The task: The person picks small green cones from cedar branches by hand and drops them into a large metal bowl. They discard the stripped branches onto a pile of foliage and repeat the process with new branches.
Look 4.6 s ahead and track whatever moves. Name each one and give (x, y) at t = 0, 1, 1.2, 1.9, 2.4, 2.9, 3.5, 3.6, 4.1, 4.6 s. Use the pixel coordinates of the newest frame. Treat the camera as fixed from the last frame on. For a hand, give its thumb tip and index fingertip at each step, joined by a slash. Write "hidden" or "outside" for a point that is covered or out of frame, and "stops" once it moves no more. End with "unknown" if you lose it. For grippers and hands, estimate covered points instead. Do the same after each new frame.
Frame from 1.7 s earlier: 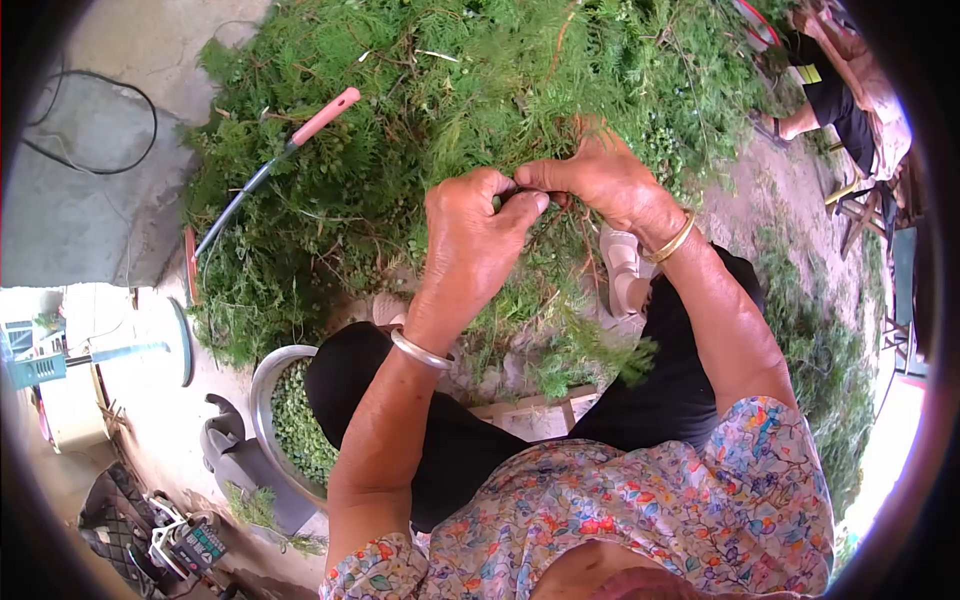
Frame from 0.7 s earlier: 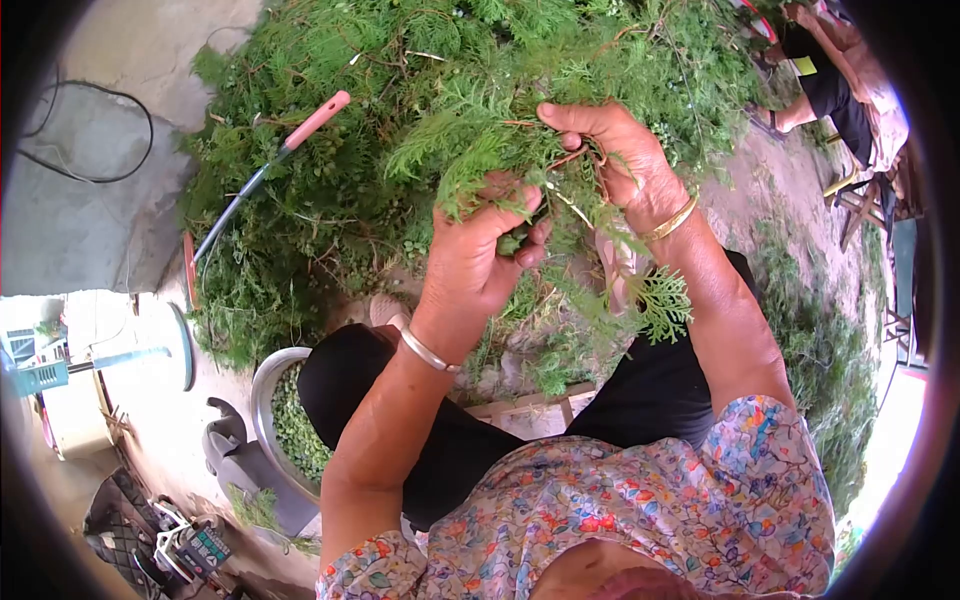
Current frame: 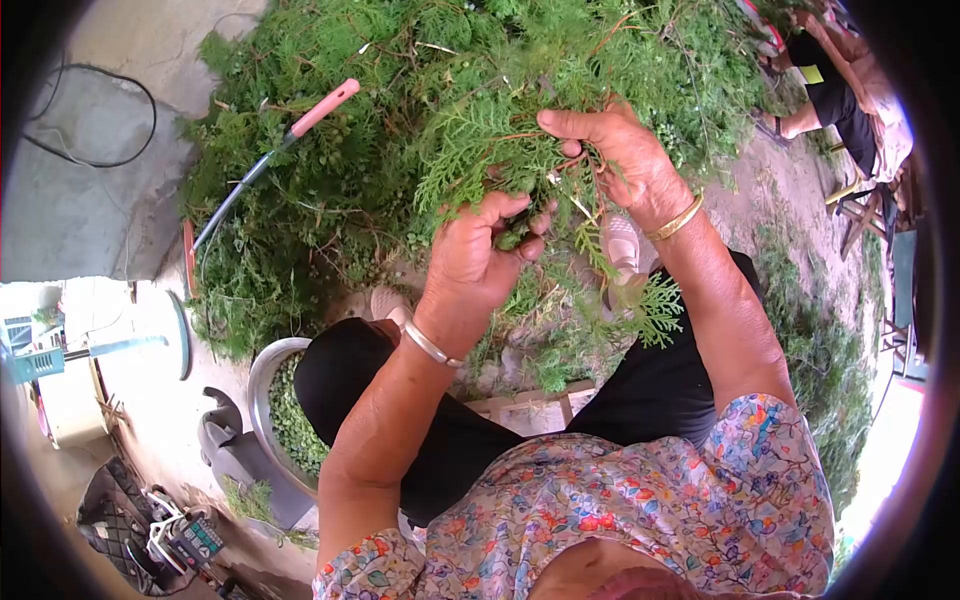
large leafy cedar branch: (555, 132) (640, 111) (669, 131) (651, 268) (691, 246) (771, 243) (764, 269) (761, 268) hidden hidden
handful of green cones: (513, 231) (264, 322) (267, 426) hidden hidden hidden hidden hidden hidden hidden
left hand: (522, 188)/(522, 179) (245, 292)/(260, 278) (242, 405)/(257, 403) (307, 475)/(313, 467) (298, 453)/(300, 452) (389, 394)/(368, 360) (686, 250)/(692, 231) (668, 286)/(673, 278) (484, 282)/(486, 286) (406, 189)/(407, 194)
right hand: (540, 119)/(549, 130) (678, 95)/(659, 96) (711, 143)/(696, 149) (733, 282)/(706, 276) (741, 295)/(722, 274) (802, 383)/(775, 358) (806, 421)/(784, 393) (798, 407)/(779, 369) unknown

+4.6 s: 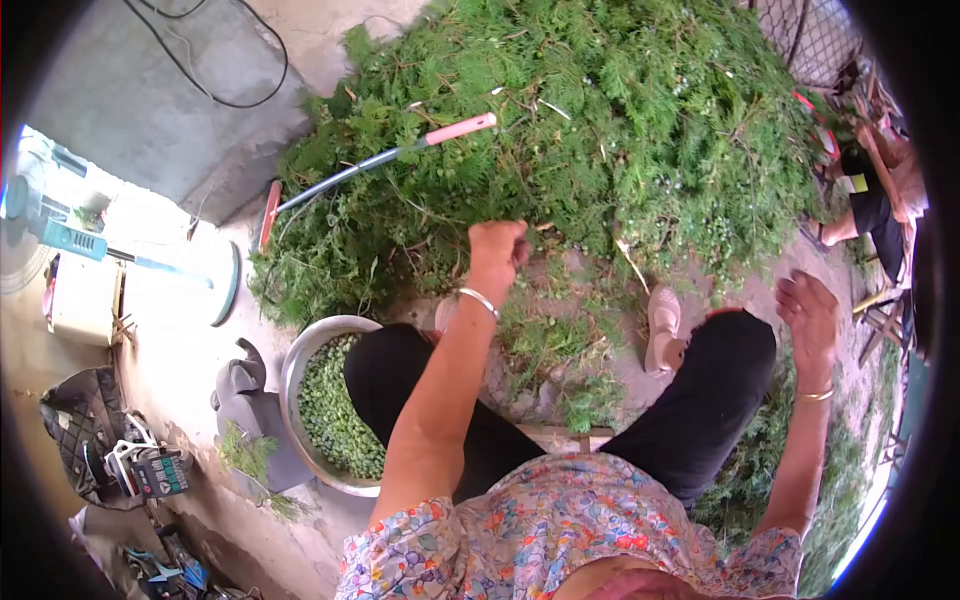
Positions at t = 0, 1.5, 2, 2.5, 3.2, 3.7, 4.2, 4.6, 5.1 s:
cedar branch with cone clusters: hidden (656, 125) (662, 119) (643, 126) (655, 133) (668, 143) (662, 142) (659, 146) (671, 144)
handful of green cones: hidden hidden hidden hidden hidden (495, 120) (579, 183) (544, 161) (502, 137)
left hand: (520, 220)/(519, 224) (650, 206)/(658, 180) (670, 236)/(662, 182) (560, 140)/(561, 141) (594, 162)/(583, 141) (497, 101)/(508, 101) (576, 136)/(591, 158) (587, 159)/(585, 161) (501, 117)/(506, 122)
right hand: (802, 282)/(793, 276) (668, 151)/(656, 176) (664, 160)/(651, 154) (671, 153)/(651, 159) (688, 155)/(669, 159) (703, 164)/(688, 167) (702, 161)/(687, 170) (694, 163)/(673, 175) (706, 172)/(687, 173)

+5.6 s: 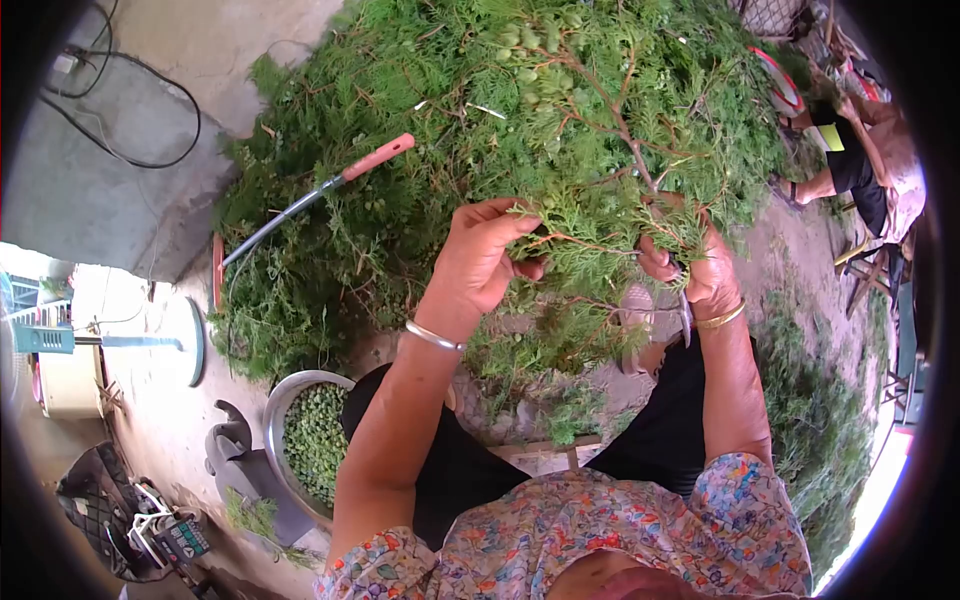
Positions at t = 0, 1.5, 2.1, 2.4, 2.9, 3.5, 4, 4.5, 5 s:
cedar branch with cone clusters: (615, 177) (609, 183) (570, 174) (577, 200) (606, 196) (645, 236) (675, 400) (684, 412) (680, 453)
handful of green cones: hidden (419, 197) (443, 214) (454, 222) (474, 237) hidden hidden hidden hidden
left hand: (535, 219)/(533, 210) (399, 164)/(428, 144) (536, 219)/(540, 203) (546, 242)/(558, 224) (482, 206)/(485, 201) (309, 452)/(289, 431) (602, 521)/(602, 494) (669, 518)/(675, 471) (687, 565)/(726, 544)
right hand: (678, 197)/(644, 206) (672, 183)/(644, 188) (578, 240)/(568, 220) (577, 232)/(567, 224) (645, 191)/(643, 217) (760, 258)/(724, 286) (743, 421)/(706, 426) (715, 464)/(721, 450) (693, 498)/(712, 453)

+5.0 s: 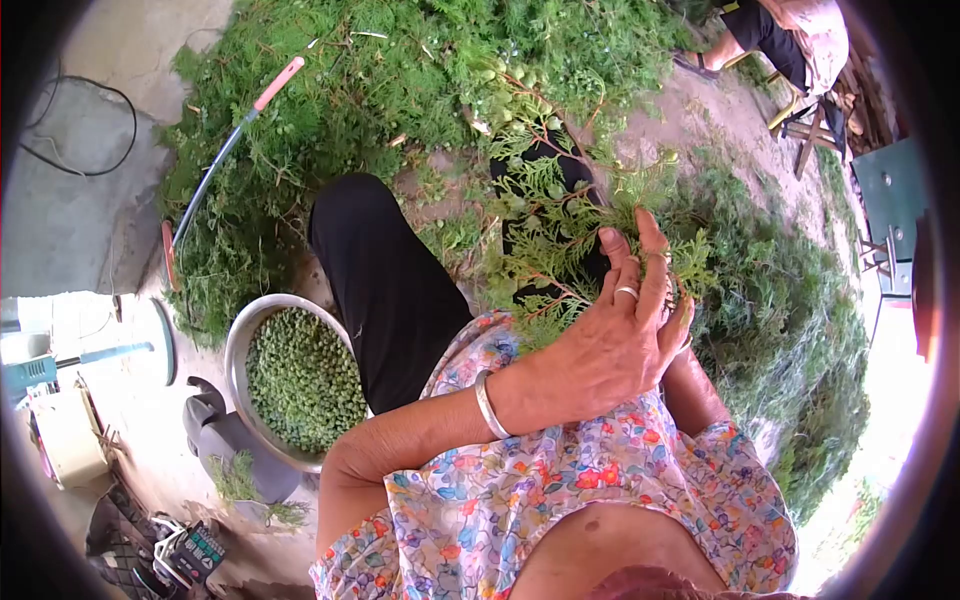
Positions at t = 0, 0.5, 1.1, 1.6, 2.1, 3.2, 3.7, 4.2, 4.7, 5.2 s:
cedar branch with cone clusters: (570, 195) (570, 188) (552, 197) (555, 199) (551, 200) (565, 204) (562, 207) (562, 203) (555, 199) (551, 197)
handful of green cones: hidden hidden hidden hidden hidden hidden (521, 309) (503, 312) (478, 239) (481, 217)
left hand: (655, 343)/(687, 287) (555, 316)/(550, 304) (529, 271)/(526, 237) (516, 250)/(529, 242) (542, 259)/(541, 258) (530, 266)/(549, 263) (544, 279)/(536, 274) (514, 277)/(529, 283) (512, 235)/(493, 226) (512, 212)/(496, 205)
right hand: (625, 262)/(631, 219) (610, 212)/(610, 223) (588, 218)/(593, 225) (582, 222)/(588, 226) (576, 227)/(582, 229) (594, 227)/(598, 227) (591, 230)/(596, 223) (597, 219)/(605, 218) (592, 221)/(599, 224) (587, 222)/(592, 214)

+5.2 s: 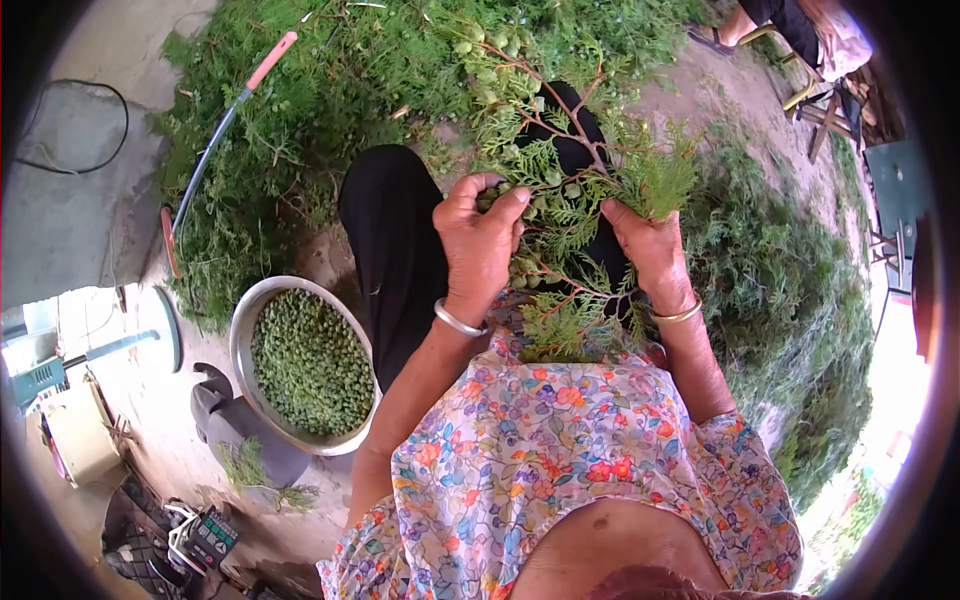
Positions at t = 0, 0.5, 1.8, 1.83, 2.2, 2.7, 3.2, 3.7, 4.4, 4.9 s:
handful of green cones: (490, 196) (276, 330) hidden hidden hidden hidden hidden hidden hidden hidden
handful of green cones: hidden hidden hidden hidden hidden (491, 228) (506, 239) (521, 251) (527, 247) (531, 245)
left hand: (525, 191)/(507, 183) (286, 329)/(274, 315) (525, 189)/(509, 193) (521, 188)/(506, 194) (438, 181)/(427, 177) (504, 202)/(503, 191) (565, 225)/(548, 210) (547, 231)/(527, 216) (554, 225)/(559, 229) (523, 195)/(542, 208)

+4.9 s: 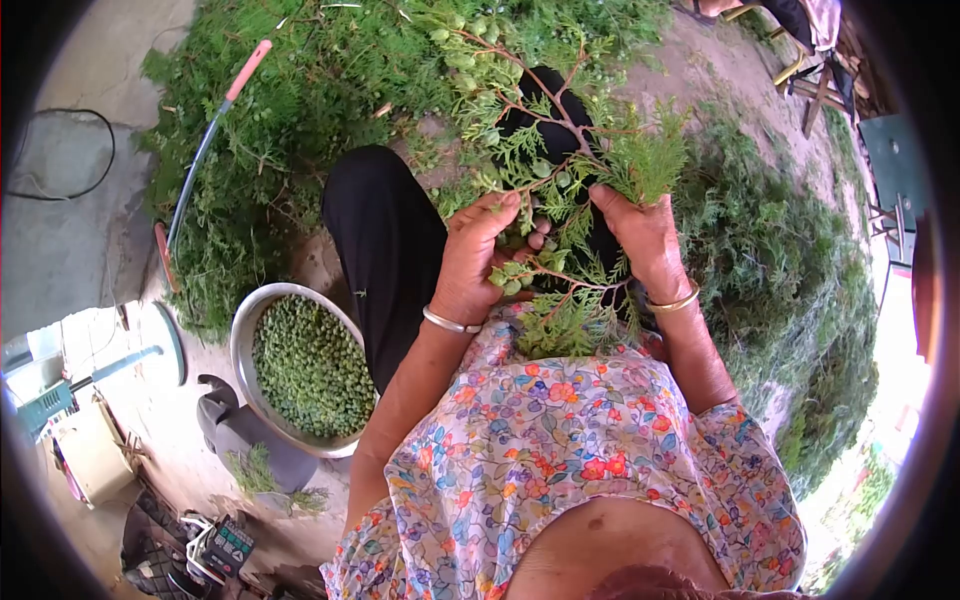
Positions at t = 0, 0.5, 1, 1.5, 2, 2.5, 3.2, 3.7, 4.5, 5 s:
handful of green cones: (516, 240) (501, 262) (485, 283) (470, 304) (482, 309) (493, 296) (483, 306) (284, 360) hidden hidden
left hand: (505, 189)/(526, 200) (532, 263)/(521, 228) (536, 280)/(534, 242) (474, 264)/(498, 269) (478, 268)/(499, 269) (491, 254)/(518, 238) (498, 283)/(500, 267) (288, 364)/(282, 345) (494, 268)/(495, 236) (505, 275)/(505, 262)

